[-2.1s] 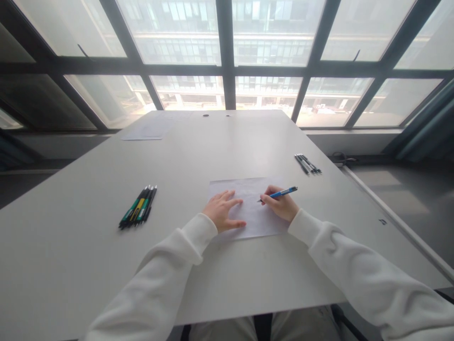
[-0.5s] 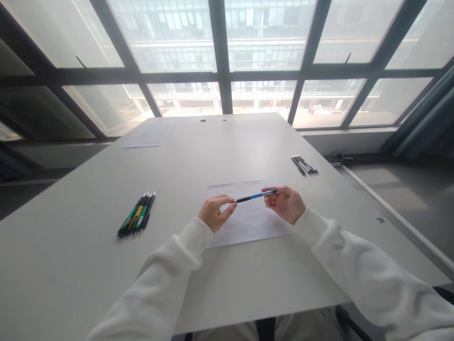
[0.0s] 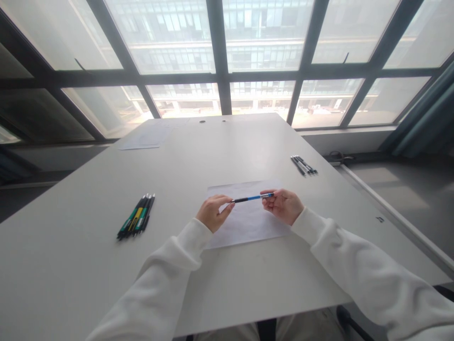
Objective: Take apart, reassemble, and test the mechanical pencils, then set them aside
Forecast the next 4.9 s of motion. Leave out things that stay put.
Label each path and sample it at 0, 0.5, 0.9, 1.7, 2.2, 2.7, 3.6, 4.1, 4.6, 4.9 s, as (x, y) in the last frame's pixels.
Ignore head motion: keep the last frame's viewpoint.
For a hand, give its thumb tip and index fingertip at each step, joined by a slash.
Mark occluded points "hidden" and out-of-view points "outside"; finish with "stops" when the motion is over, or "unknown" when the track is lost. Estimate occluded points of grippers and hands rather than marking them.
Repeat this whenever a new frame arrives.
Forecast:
blue pen with black grip: (253, 198) (252, 206) (265, 187) (296, 166) stops
left hand: (234, 205)/(236, 203) (234, 207)/(236, 205) (232, 207)/(231, 196) (230, 207)/(231, 202) (229, 205)/(230, 201) (229, 205)/(230, 202) (229, 205)/(230, 203) (228, 205)/(229, 202) (224, 203)/(225, 200) (177, 202)/(180, 199)
right hand: (276, 195)/(264, 193) (262, 213)/(257, 205) (269, 194)/(270, 195) (294, 168)/(296, 167) (295, 169)/(297, 168) (296, 167)/(296, 167) (298, 165)/(299, 167) (291, 169)/(290, 170) (269, 205)/(267, 207) (272, 205)/(268, 206)

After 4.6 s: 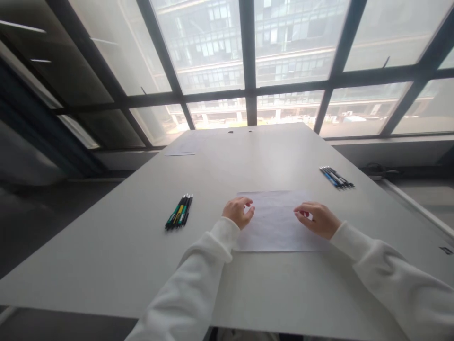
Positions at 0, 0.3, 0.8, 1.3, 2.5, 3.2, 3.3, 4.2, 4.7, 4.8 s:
black pen barrel: (187, 210) hidden hidden hidden (274, 206) (277, 206) stops
left hand: (252, 208)/(253, 205) (210, 202)/(212, 200) (191, 202)/(191, 200) (193, 203)/(191, 201) (264, 207)/(261, 203) (257, 203)/(258, 203) (257, 203)/(257, 202) (260, 205)/(256, 204) stops
right hand: (299, 214)/(295, 216) (301, 215)/(297, 215) (300, 214)/(296, 215) (301, 213)/(296, 214) (294, 213)/(288, 207) (303, 202)/(300, 202) (302, 202)/(298, 203) stops

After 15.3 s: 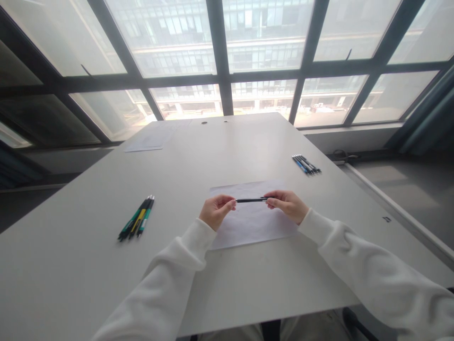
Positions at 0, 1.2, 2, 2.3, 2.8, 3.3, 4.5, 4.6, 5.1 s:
silver pen tip cone: hidden hidden hidden hidden hidden hidden (234, 202) (235, 207) (234, 217)
left hand: (236, 203)/(235, 202) (236, 202)/(234, 201) (236, 204)/(234, 201) (237, 204)/(234, 201) (237, 206)/(235, 199) (236, 203)/(235, 203) (235, 205)/(233, 204) (236, 210)/(236, 209) (240, 217)/(239, 211)

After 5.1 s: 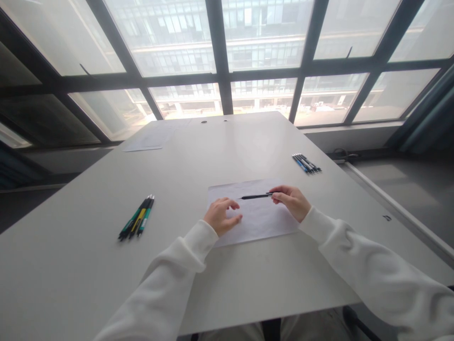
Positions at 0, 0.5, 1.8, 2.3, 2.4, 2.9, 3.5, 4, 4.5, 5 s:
black pen barrel: (258, 196) (256, 199) (262, 201) (261, 203) stops
silver pen tip cone: (234, 216) (233, 227) stops
thin pen refill: hidden hidden (241, 201) (250, 207) (252, 209) (261, 214) (264, 219) stops
left hand: (240, 217)/(240, 210) (237, 205)/(237, 203) (236, 203)/(236, 202) (236, 205)/(235, 204) (233, 204)/(233, 203) (236, 214)/(239, 213) (224, 209)/(226, 202) (226, 206)/(226, 199) (234, 208)/(234, 205) (240, 219)/(244, 215)
right hand: (274, 195)/(271, 193) (271, 197)/(268, 195) (273, 199)/(269, 192) (271, 202)/(266, 203) (275, 200)/(272, 203) (274, 207)/(272, 209) (287, 194)/(279, 195) (282, 195)/(279, 192) (282, 195)/(279, 191) (274, 216)/(272, 217)

